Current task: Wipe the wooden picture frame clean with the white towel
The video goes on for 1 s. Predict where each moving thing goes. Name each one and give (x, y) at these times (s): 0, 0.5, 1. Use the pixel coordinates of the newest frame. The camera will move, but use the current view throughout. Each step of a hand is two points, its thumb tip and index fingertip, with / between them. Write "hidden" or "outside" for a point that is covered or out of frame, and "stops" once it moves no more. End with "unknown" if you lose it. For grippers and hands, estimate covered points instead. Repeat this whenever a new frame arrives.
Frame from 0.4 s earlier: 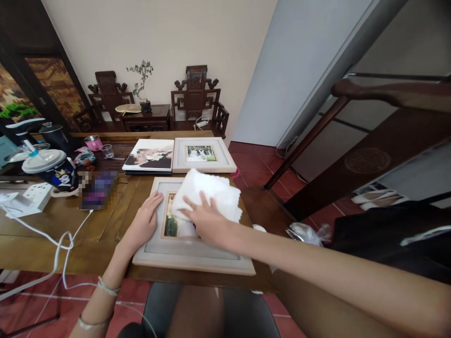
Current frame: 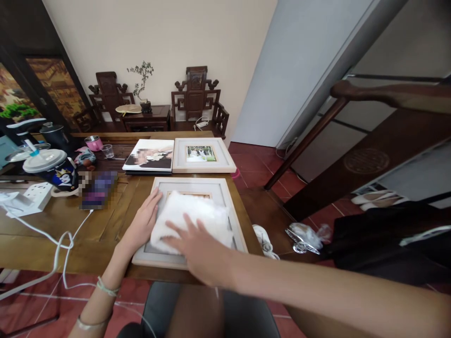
white towel: (192, 223) (182, 202) (227, 198)
left hand: (158, 206)/(164, 194) (152, 201)/(152, 186) (158, 208)/(155, 191)
right hand: (196, 256)/(161, 235) (180, 232)/(154, 226) (232, 224)/(201, 219)

